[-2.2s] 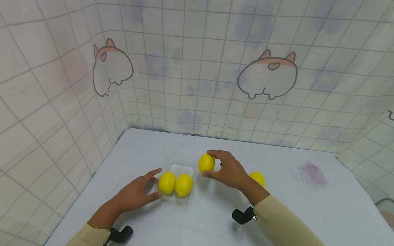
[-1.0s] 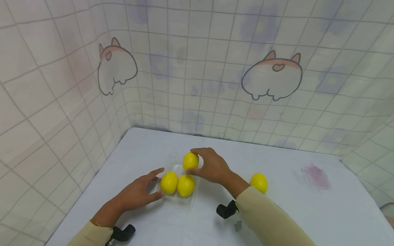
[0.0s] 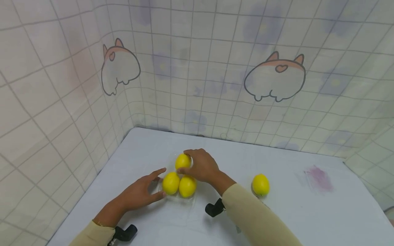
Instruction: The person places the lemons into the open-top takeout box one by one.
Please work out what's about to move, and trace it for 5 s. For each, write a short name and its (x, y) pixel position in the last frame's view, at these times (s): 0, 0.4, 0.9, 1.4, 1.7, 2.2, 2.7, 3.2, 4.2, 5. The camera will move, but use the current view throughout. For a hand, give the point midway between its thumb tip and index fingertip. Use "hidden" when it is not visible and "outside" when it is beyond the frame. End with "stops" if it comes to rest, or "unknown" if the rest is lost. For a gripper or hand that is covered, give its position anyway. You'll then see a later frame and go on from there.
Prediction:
right hand: (182, 160) (181, 162) (183, 164) (195, 159) (206, 161) (220, 166) (231, 169) (242, 172) (258, 180) (253, 178)

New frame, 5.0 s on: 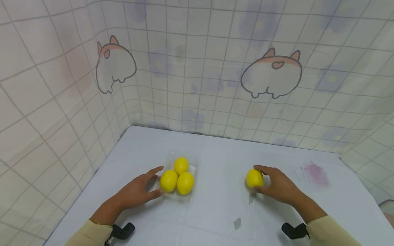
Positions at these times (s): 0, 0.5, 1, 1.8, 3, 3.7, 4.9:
yellow lemon: (254, 179) (242, 171) (231, 166) (217, 163) (199, 161) (192, 163) (188, 164)
right hand: (251, 176) (239, 169) (228, 164) (214, 160) (197, 158) (191, 159) (190, 160)

